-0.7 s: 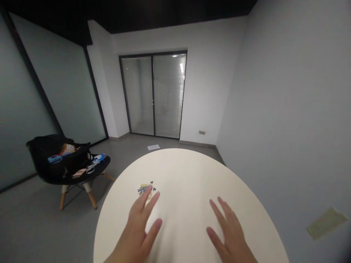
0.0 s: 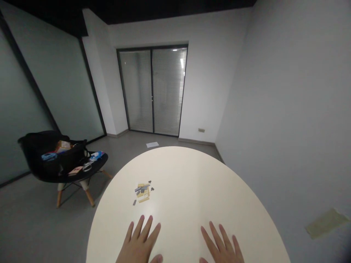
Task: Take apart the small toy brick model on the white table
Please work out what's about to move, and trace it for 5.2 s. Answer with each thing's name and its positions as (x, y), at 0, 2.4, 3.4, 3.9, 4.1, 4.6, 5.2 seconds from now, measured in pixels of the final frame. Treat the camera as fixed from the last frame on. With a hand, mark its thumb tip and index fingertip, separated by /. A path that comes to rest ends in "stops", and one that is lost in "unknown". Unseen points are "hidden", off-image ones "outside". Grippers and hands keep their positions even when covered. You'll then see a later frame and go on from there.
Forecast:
pile of toy bricks: (143, 192) (161, 210) (175, 239) stops
small white square brick: hidden hidden hidden (174, 220) (176, 219) (175, 207) (175, 204)
left hand: (159, 254)/(160, 226) (166, 195)/(172, 197) (170, 214)/(174, 214) (169, 223)/(175, 224) (170, 223)/(178, 218) (173, 208)/(171, 207) (176, 203)/(172, 201)
right hand: (204, 257)/(202, 230) (226, 229)/(223, 230) (207, 229)/(202, 223) (187, 203)/(184, 205) (187, 203)/(184, 205) (181, 206)/(179, 206) (178, 211)/(175, 200)

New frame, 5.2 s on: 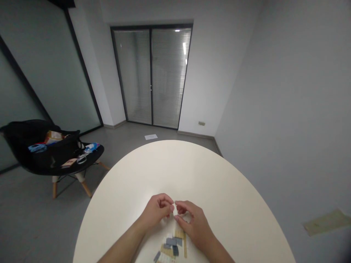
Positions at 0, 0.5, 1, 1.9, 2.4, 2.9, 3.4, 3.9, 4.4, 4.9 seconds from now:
small white square brick: (175, 210) (175, 212) hidden hidden hidden hidden (205, 191) stops
wide tan brick plate: (179, 233) (179, 233) (179, 233) (179, 233) (179, 233) (178, 229) (178, 206) (180, 210) (189, 204) (221, 204)
left hand: (176, 208)/(171, 205) (176, 210)/(169, 207) (176, 209)/(171, 208) (179, 228)/(181, 227) (180, 241)/(184, 237) (179, 232)/(180, 229) (179, 208)/(173, 207) (182, 212)/(176, 210) (182, 212)/(178, 210) (180, 217)/(179, 216)
right hand: (178, 217)/(174, 205) (177, 218)/(177, 213) (184, 210)/(182, 208) (208, 193)/(206, 191) (208, 193)/(205, 193) (208, 192)/(206, 190) (181, 217)/(179, 201) (181, 216)/(179, 204) (192, 210)/(187, 199) (222, 206)/(218, 202)

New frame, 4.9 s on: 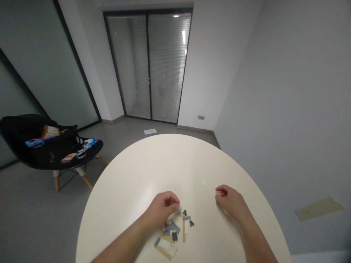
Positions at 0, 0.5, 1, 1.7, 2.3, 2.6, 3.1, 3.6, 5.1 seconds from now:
wide tan brick plate: (219, 194) hidden hidden (222, 205) stops
long gray brick plate: hidden hidden (169, 227) (170, 226) (172, 225) (173, 225) (177, 201) (177, 200) (218, 199)
left hand: (179, 206)/(178, 206) (171, 214)/(175, 211) (165, 217)/(170, 217) (171, 232)/(176, 228) (174, 225)/(176, 229) (173, 232)/(178, 230) (177, 201)/(177, 202) (178, 199)/(176, 200) (179, 204)/(177, 205)
right hand: (219, 196)/(216, 192) (221, 199)/(220, 199) (218, 199)/(220, 201) (220, 184)/(221, 189) (212, 185)/(212, 188) (208, 186)/(207, 189) (193, 196)/(191, 193) (180, 208)/(177, 196) (224, 207)/(214, 198)

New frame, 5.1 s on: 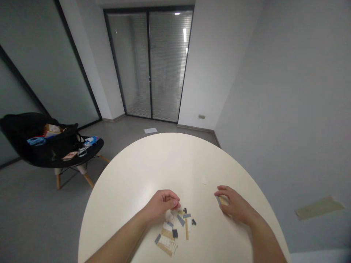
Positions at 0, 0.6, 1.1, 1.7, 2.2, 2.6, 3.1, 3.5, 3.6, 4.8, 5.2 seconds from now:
short gray brick: (170, 224) (170, 224) (170, 224) (173, 224) (177, 212) (178, 206) (177, 203) (178, 203) (178, 203) (197, 194) (197, 194)
long thin tan brick strip: (165, 249) (165, 249) (165, 249) (165, 249) (165, 249) (165, 249) (165, 249) (165, 249) (165, 249) (165, 249) (153, 250)
left hand: (180, 201)/(178, 202) (180, 204)/(178, 203) (164, 231)/(170, 223) (166, 224)/(172, 225) (172, 213)/(175, 214) (177, 208)/(174, 208) (180, 202)/(175, 202) (181, 204)/(175, 202) (180, 203)/(175, 202) (156, 248)/(158, 237) (153, 241)/(159, 236)
right hand: (224, 206)/(215, 196) (216, 197)/(214, 193) (219, 199)/(218, 199) (211, 189)/(210, 191) (183, 209)/(182, 207) (181, 207)/(179, 208) (180, 205)/(177, 202) (179, 209)/(175, 201) (179, 209)/(175, 201) (199, 195)/(198, 192) (199, 196)/(197, 194)

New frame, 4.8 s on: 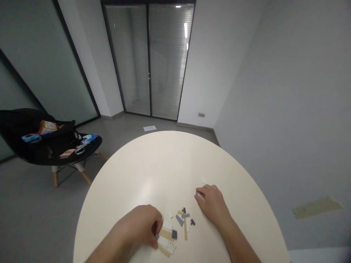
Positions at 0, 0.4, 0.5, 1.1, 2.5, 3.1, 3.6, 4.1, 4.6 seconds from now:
short gray brick: (157, 237) (156, 236) (156, 236) (169, 202) (175, 211) (200, 194) (199, 197) hidden hidden
long thin tan brick strip: (163, 251) (150, 252) stops
left hand: (152, 250)/(156, 239) (150, 242)/(156, 237) (150, 239)/(156, 237) (169, 206)/(167, 205) (176, 207)/(168, 199) (171, 204)/(168, 204) (170, 204)/(169, 205) (170, 214)/(174, 211) (160, 229)/(169, 227)
right hand: (198, 194)/(196, 192) (197, 195)/(196, 194) (197, 196)/(196, 194) (185, 201)/(182, 197) (177, 217)/(173, 210) (201, 196)/(200, 193) (201, 199)/(200, 200) (196, 195)/(195, 196) (197, 196)/(194, 196)

